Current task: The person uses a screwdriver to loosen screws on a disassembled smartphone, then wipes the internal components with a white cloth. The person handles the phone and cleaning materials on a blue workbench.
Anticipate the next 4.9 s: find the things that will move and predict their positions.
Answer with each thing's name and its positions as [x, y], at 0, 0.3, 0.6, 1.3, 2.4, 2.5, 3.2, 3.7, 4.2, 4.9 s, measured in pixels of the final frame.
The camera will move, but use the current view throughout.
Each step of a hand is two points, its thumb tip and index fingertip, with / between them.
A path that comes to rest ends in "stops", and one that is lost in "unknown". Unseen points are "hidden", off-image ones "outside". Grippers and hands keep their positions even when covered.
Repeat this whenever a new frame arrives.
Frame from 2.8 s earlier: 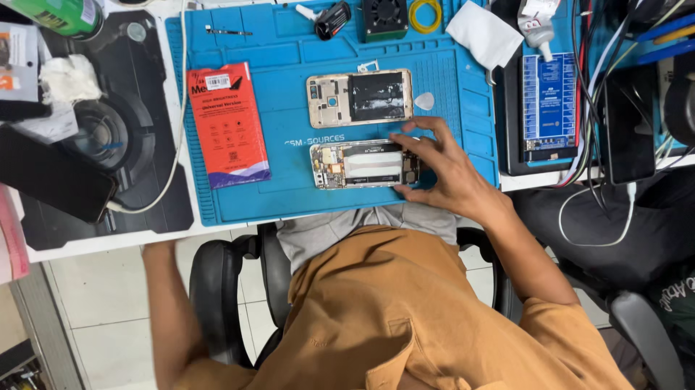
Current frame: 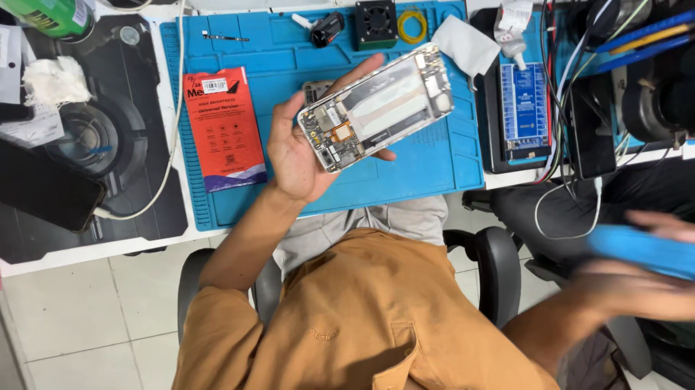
opened smartphone with exposed circuit board: [376, 107] [405, 103] [391, 92] [389, 95] [389, 85] [390, 84] [388, 93] [400, 108] [407, 112] [407, 119]
blue electric screwdriver tool: hidden [419, 231] [405, 226] [405, 217] [406, 209] [406, 209] [411, 213] [417, 216] [457, 209] [473, 203]
left hand: [293, 85]/[371, 63] [293, 88]/[383, 60] [285, 78]/[379, 56] [307, 84]/[379, 64] [320, 93]/[377, 64] [321, 95]/[376, 64] [335, 127]/[382, 72] [355, 120]/[387, 69] [359, 106]/[409, 76] [365, 110]/[416, 86]

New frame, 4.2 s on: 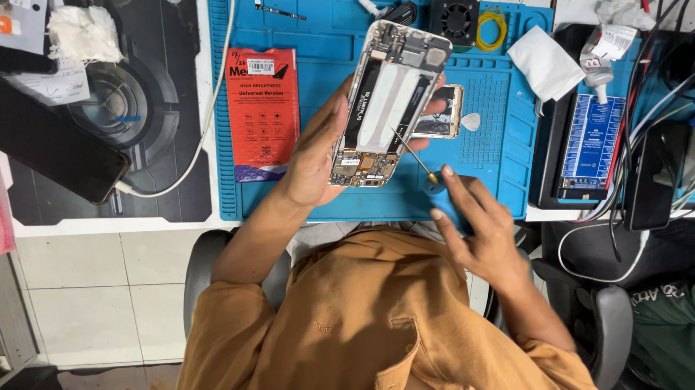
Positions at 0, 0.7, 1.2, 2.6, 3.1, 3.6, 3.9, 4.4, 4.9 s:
opened smartphone with exposed circuit board: [390, 104] [391, 111] [393, 112] [396, 117] [398, 115] [398, 116] [400, 116] stops
blue electric screwdriver tool: [448, 202] [465, 195] [473, 189] [465, 192] [465, 192] [466, 189] [467, 187] [466, 187] [454, 194]
left hand: [337, 99]/[393, 64] [345, 103]/[401, 74] [350, 101]/[406, 82] [357, 104]/[409, 86] [358, 104]/[410, 85] [358, 105]/[408, 85] [360, 107]/[412, 87] [360, 105]/[417, 87] [359, 101]/[412, 83]
right hand: [437, 210]/[447, 166] [458, 207]/[455, 167] [466, 202]/[465, 162] [456, 207]/[443, 171] [454, 205]/[445, 168] [455, 201]/[452, 162] [457, 198]/[456, 159] [455, 196]/[458, 155] [441, 200]/[452, 157]

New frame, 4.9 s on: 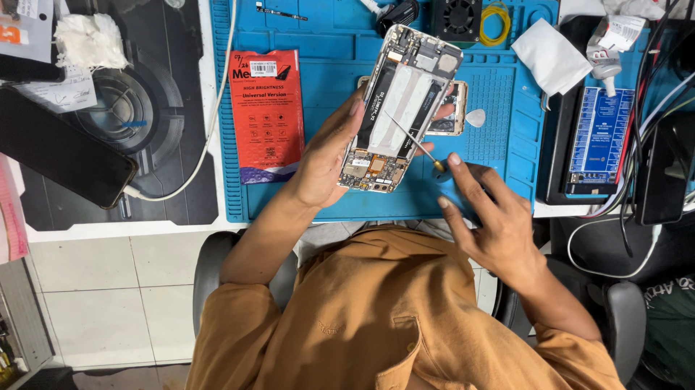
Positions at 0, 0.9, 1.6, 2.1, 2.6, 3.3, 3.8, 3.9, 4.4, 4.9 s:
blue electric screwdriver tool: [456, 192] [441, 193] [445, 195] [447, 193] [449, 206] stops
left hand: [357, 99]/[411, 79] [357, 102]/[405, 74] [357, 103]/[408, 75] [360, 105]/[412, 80] [355, 99]/[405, 70] stops
right hand: [443, 198]/[454, 154] [426, 196]/[448, 149] [427, 201]/[449, 156] [428, 197]/[454, 151] [420, 205]/[447, 161] [419, 200]/[448, 154] [419, 197]/[448, 152] [419, 199]/[447, 153] [418, 197]/[450, 151] [417, 203]/[444, 157]

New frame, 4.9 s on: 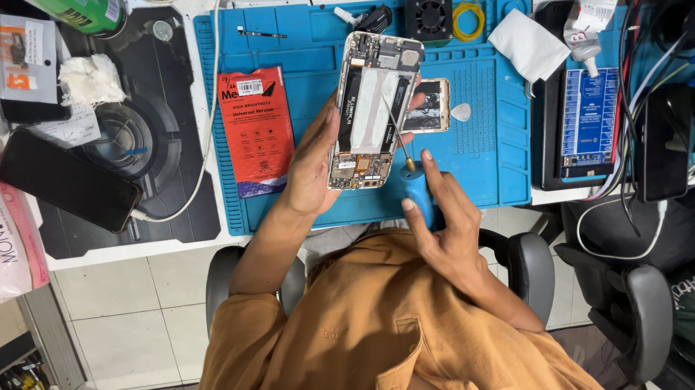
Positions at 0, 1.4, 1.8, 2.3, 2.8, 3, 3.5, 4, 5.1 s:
opened smartphone with exposed circuit board: [375, 110] [381, 130] [395, 138] [401, 146] [396, 137] [396, 136] [394, 136] [394, 132] [377, 125]
blue electric screwdriver tool: [418, 195] [519, 128] [524, 124] [519, 144] stops
white wiping cloth: [528, 46] [528, 46] [528, 46] [512, 44] [508, 75] [509, 95] [538, 96] [444, 128] [450, 139]
left hand: [329, 108]/[376, 71] [331, 123]/[393, 87] [358, 139]/[404, 100] [359, 129]/[424, 109] [357, 124]/[418, 100] [355, 122]/[415, 98] [354, 120]/[415, 97] [355, 131]/[390, 106] [334, 116]/[395, 94]
right hand: [408, 199]/[428, 151] [497, 131]/[530, 83] [501, 119]/[533, 81] [543, 42]/[542, 33] [557, 82]/[545, 55] [550, 112]/[515, 56] [553, 86]/[548, 64] [434, 137]/[433, 117] [446, 149]/[436, 131]

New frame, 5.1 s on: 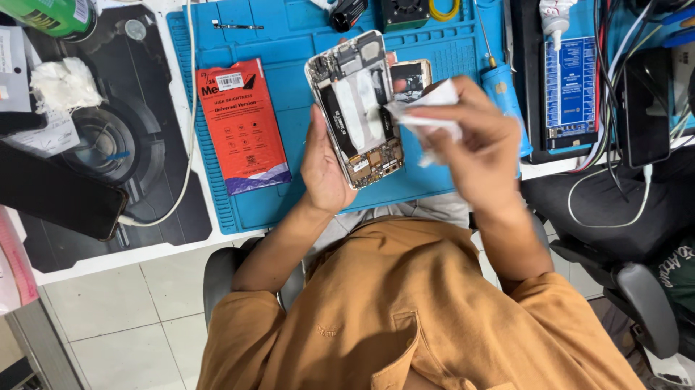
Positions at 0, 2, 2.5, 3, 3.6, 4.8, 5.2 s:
opened smartphone with exposed circuit board: [356, 109] [357, 112] [359, 113] [360, 112] [373, 124] [366, 120] [357, 118]
white wiping cloth: [429, 117] hidden hidden outside [364, 107] [361, 105] [371, 138]
left hand: [312, 103]/[371, 77] [314, 96]/[365, 59] [316, 95]/[367, 63] [318, 105]/[370, 71] [330, 115]/[374, 90] [321, 116]/[368, 98] [313, 112]/[362, 76]

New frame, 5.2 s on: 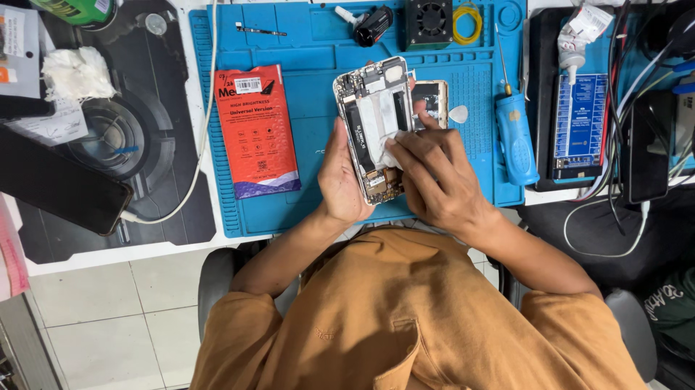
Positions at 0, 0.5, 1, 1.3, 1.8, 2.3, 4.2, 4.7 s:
opened smartphone with exposed circuit board: [376, 130] [374, 128] [369, 128] [370, 131] [364, 130] [362, 131] [363, 127] [356, 127]
white wiping cloth: [391, 153] [404, 123] [394, 167] [402, 132] [398, 170] [393, 157] hidden hidden
left hand: [334, 119]/[385, 89] [331, 120]/[375, 104] [324, 121]/[376, 78] [322, 126]/[370, 105] [317, 127]/[377, 85] [319, 133]/[360, 85] [321, 114]/[374, 79] [315, 113]/[369, 78]
right hand: [405, 162]/[391, 141] [416, 141]/[395, 112] [408, 165]/[390, 149] [417, 147]/[396, 123] [411, 166]/[391, 154] [412, 157]/[392, 144] unknown

